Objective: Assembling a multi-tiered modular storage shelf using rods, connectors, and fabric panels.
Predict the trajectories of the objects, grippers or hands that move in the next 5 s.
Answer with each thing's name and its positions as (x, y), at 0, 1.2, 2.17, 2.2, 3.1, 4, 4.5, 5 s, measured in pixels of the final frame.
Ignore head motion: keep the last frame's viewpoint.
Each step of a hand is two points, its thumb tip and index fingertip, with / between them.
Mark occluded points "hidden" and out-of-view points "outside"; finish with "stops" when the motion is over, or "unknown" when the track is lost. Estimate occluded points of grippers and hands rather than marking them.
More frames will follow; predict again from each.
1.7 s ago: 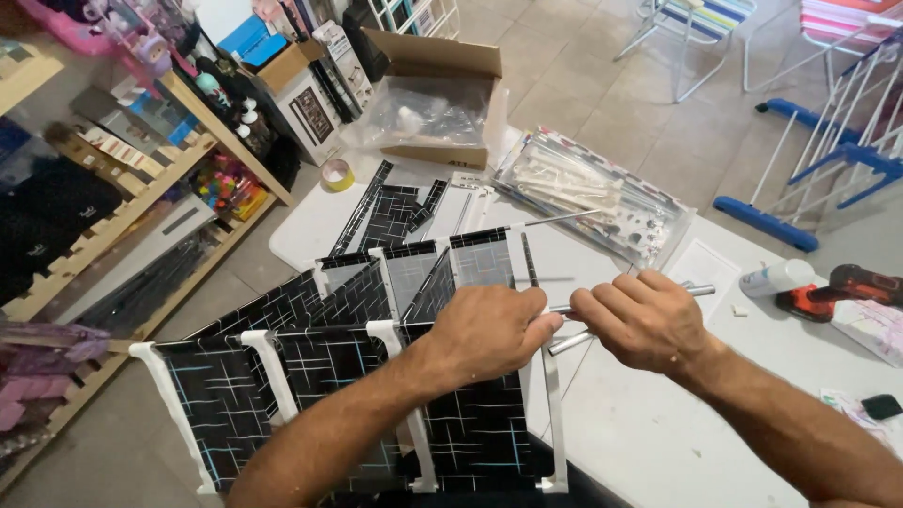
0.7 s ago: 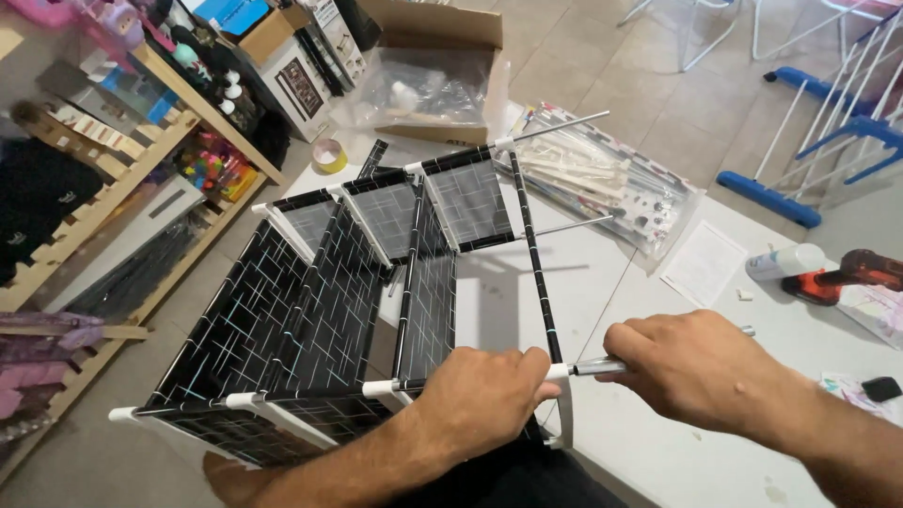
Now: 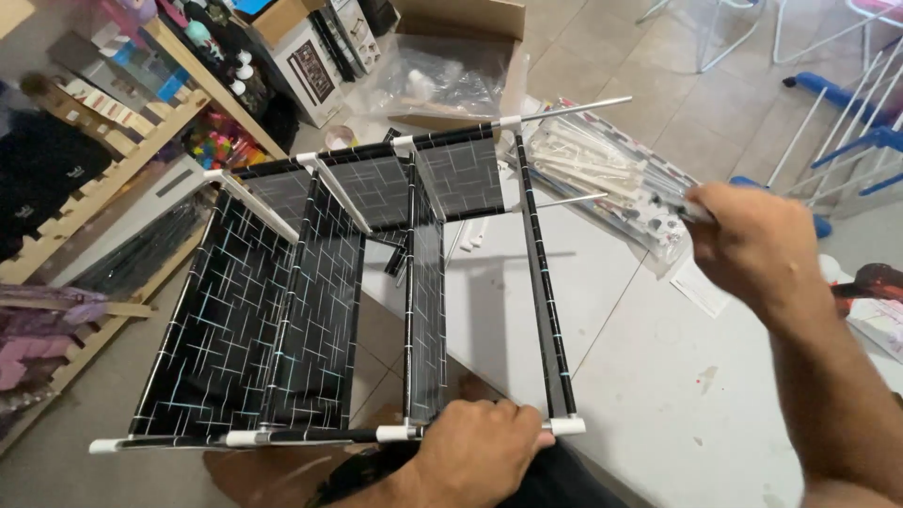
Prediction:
black fabric shelf rack with white connectors: (360, 289) (362, 274) (356, 301) (356, 301) (350, 301) (344, 300) (328, 316) (315, 325)
bunch of silver metal rods: (705, 214) (664, 319) (637, 373) (628, 373) (638, 369) (624, 354) (646, 281) (519, 173)
gray and black shelf tier with white end connectors: (543, 275) (563, 260) (540, 280) (539, 281) (532, 278) (525, 270) (507, 271) (502, 295)
black patterned fabric side panel: (460, 175) (479, 208) (475, 273) (475, 274) (465, 275) (457, 272) (436, 277) (439, 299)
left hand: (552, 435)/(518, 431) (500, 271)/(506, 261) (539, 364)/(543, 354) (538, 363)/(543, 354) (562, 380)/(536, 361) (555, 371)/(528, 356) (548, 370)/(522, 348) (517, 205)/(494, 193)
right hand: (692, 213)/(687, 210) (636, 281)/(653, 290) (595, 365)/(597, 360) (600, 368)/(604, 366) (593, 367)/(605, 364) (603, 358)/(599, 356) (644, 282)/(650, 279) (521, 180)/(531, 190)

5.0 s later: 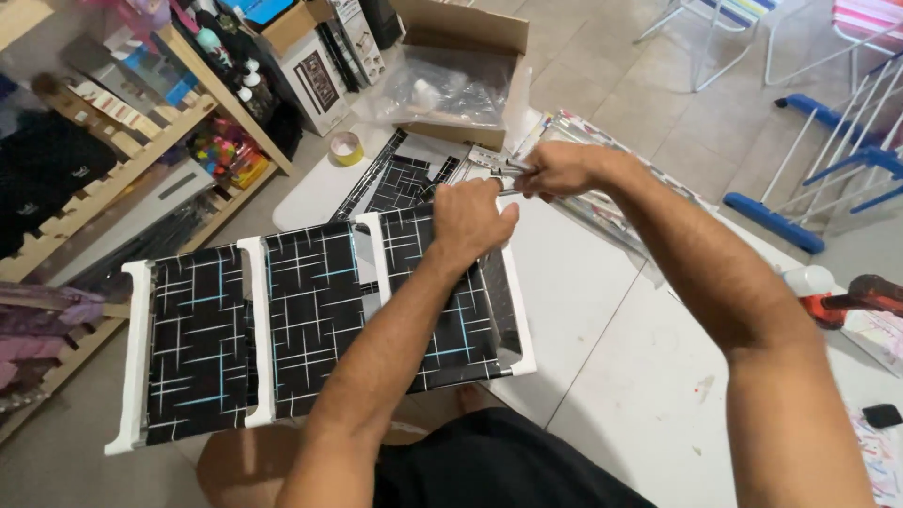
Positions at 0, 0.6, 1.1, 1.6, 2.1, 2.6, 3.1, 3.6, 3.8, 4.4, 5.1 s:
black fabric shelf rack with white connectors: (317, 322) (322, 320) (320, 325) (328, 324) (331, 304) (314, 337) (308, 340) (335, 414) (340, 437) (361, 453) (332, 386)
bunch of silver metal rods: (525, 172) (539, 203) (635, 180) (519, 240) (461, 203) stops
gray and black shelf tier with white end connectors: (502, 296) (507, 307) (503, 306) (502, 313) (506, 307) (506, 330) (492, 323) (530, 376) (543, 396) (560, 364) (503, 272)
black patterned fabric side panel: (440, 299) (443, 304) (440, 304) (440, 317) (440, 307) (435, 331) (428, 333) (453, 424) (461, 472) outside (515, 484)
left hand: (519, 209)/(497, 197) (516, 218)/(504, 213) (507, 212)/(497, 209) (510, 223)/(499, 224) (514, 220)/(501, 217) (515, 215)/(503, 214) (485, 219)/(478, 217) (507, 310)/(483, 322) (519, 356)/(484, 368) (486, 373)/(475, 314) (380, 137)/(361, 129)
right hand: (523, 185)/(532, 195) (544, 210)/(554, 205) (613, 187)/(620, 190) (506, 246)/(515, 237) (465, 212)/(479, 203) (497, 248)/(496, 242) (486, 235)/(477, 233) (505, 311)/(505, 317) (519, 367)/(523, 364) outside/(545, 487) outside

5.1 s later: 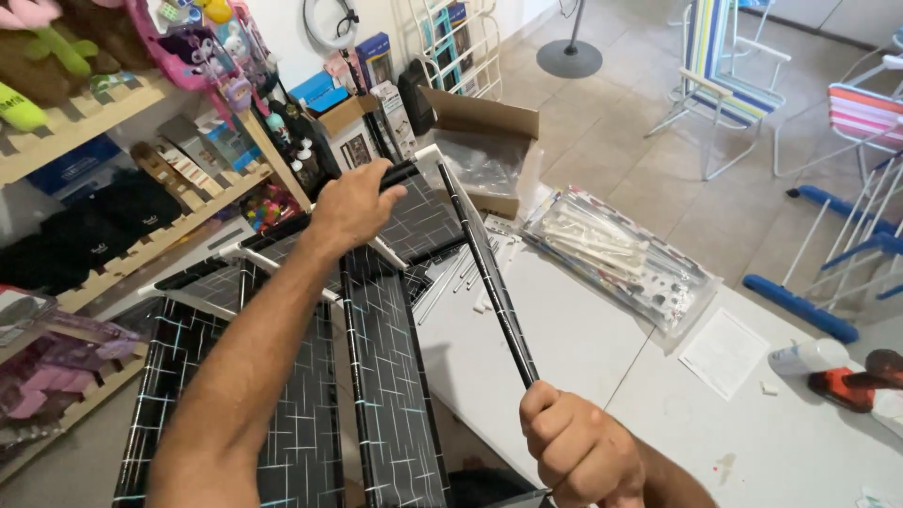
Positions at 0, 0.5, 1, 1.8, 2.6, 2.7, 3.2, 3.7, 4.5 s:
black fabric shelf rack with white connectors: (339, 367) (348, 306) (501, 215) (613, 293) (603, 298) (619, 294) (649, 319) (663, 336) (678, 349)
gray and black shelf tier with white end connectors: (491, 282) (590, 252) (826, 300) (810, 473) (772, 442) (788, 433) (822, 448) (847, 473) outside
black patterned fabric side panel: (484, 447) (516, 413) hidden hidden hidden hidden hidden hidden hidden
left hand: (402, 181)/(388, 176) (506, 94)/(445, 89) (795, 344)/(751, 344) (709, 466)/(691, 462) (686, 453)/(690, 457) (695, 465)/(708, 467) outside/(715, 501) outside outside
right hand: outside/(576, 491) (587, 408)/(608, 315) (641, 454)/(644, 438) (667, 477)/(659, 457) (696, 494)/(757, 479) (692, 500)/(782, 485) outside outside outside

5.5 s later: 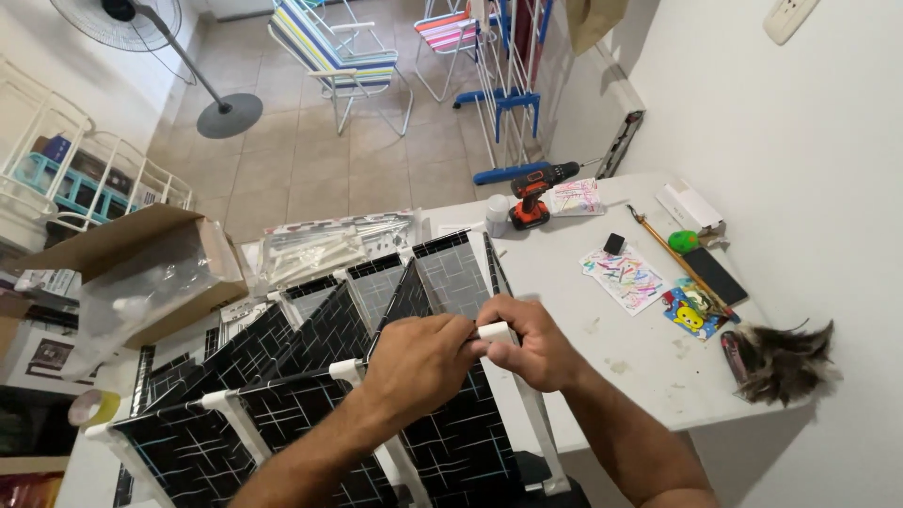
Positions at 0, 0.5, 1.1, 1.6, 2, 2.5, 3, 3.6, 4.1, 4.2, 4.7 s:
black fabric shelf rack with white connectors: (325, 381) (323, 375) (335, 360) (344, 351) (341, 353) (337, 353) (369, 333) (394, 355) (342, 293) (330, 272) (330, 311)
gray and black shelf tier with white end connectors: (511, 325) (509, 315) (510, 303) (521, 305) (520, 304) (517, 302) (540, 295) (544, 335) (536, 269) (534, 266) (526, 305)
black patterned fabric side panel: (454, 277) (452, 274) (448, 250) (452, 234) (451, 234) (446, 234) (464, 220) (430, 193) (438, 177) (440, 204) (438, 296)
left hand: (480, 349)/(465, 340) (482, 349)/(460, 360) (489, 385)/(466, 396) (496, 416)/(469, 425) (497, 424)/(461, 431) (499, 431)/(462, 435) (500, 440)/(466, 442) (425, 232)/(412, 187) (424, 219)/(439, 207) (449, 265)/(448, 259) (470, 370)/(466, 368)
right hand: (475, 346)/(473, 337) (476, 347)/(488, 355) (490, 397)/(515, 385) (494, 431)/(526, 415) (491, 436)/(520, 426) (497, 439)/(517, 434) (549, 380)/(489, 357) (493, 285)/(496, 247) (498, 265)/(530, 197) (479, 292)/(506, 248) (485, 405)/(504, 395)

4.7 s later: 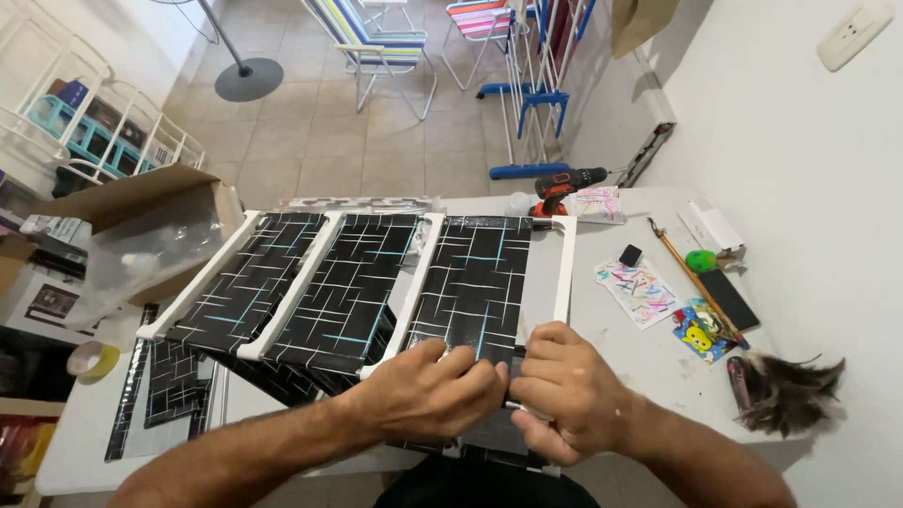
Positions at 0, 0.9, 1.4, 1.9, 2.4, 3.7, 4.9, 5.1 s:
black fabric shelf rack with white connectors: (360, 299) (345, 310) (360, 341) (345, 386) (341, 389) (306, 388) (329, 373) (329, 373)
gray and black shelf tier with white end connectors: (562, 317) (565, 326) (557, 376) (551, 395) (553, 404) (636, 370) (576, 337) (576, 337)
black patterned fabric side panel: (470, 296) (457, 311) (483, 347) (468, 397) (466, 401) (441, 386) (450, 374) (450, 374)
left hand: (497, 376)/(491, 373) (483, 398)/(486, 395) (498, 454)/(517, 436) (488, 299)/(463, 309) (490, 298)/(463, 314) (456, 287)/(428, 305) (387, 230)/(394, 193) (161, 227)/(193, 163)
right hand: (511, 414)/(529, 406) (548, 441)/(522, 417) (548, 270)/(552, 272) (525, 302)/(532, 313) (529, 307)/(536, 326) (695, 329)/(713, 320) (642, 384)/(648, 384) (650, 366)/(628, 365)

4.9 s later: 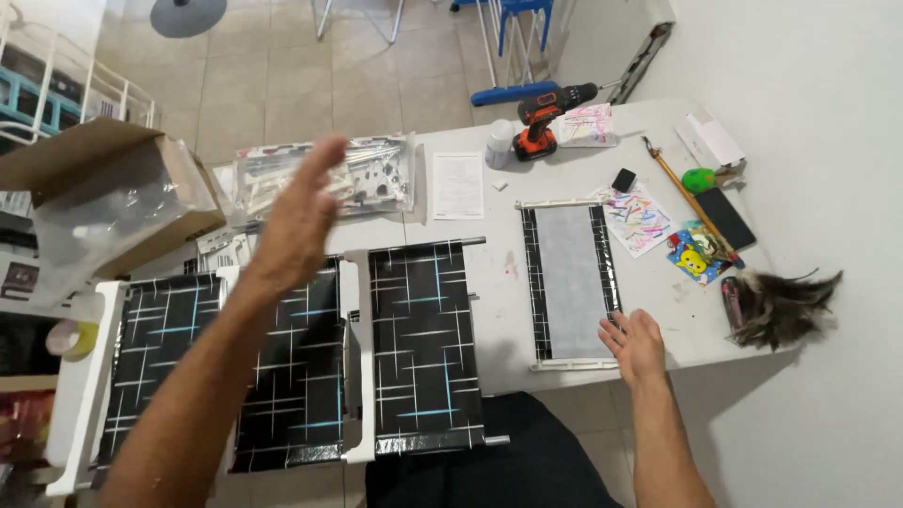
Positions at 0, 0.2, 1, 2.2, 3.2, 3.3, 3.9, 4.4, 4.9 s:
black fabric shelf rack with white connectors: (289, 364) (289, 364) (283, 365) (256, 368) (232, 361) stops
black patterned fabric side panel: (423, 349) (423, 349) (419, 350) (573, 344) (388, 405) (343, 430) outside (122, 321) (163, 329)
left hand: (328, 193)/(338, 143) (0, 235)/(51, 136) (385, 405)/(366, 369) (394, 378)/(373, 339) (350, 464)/(363, 397) (311, 453)/(305, 415) outside (111, 350)/(105, 318) (153, 356)/(141, 342)
right hand: (635, 315)/(641, 314) (643, 298)/(620, 298) (460, 338)/(487, 355) (593, 328)/(628, 335) (446, 418)/(463, 414) (423, 429)/(437, 410) (438, 346)/(439, 332) unknown

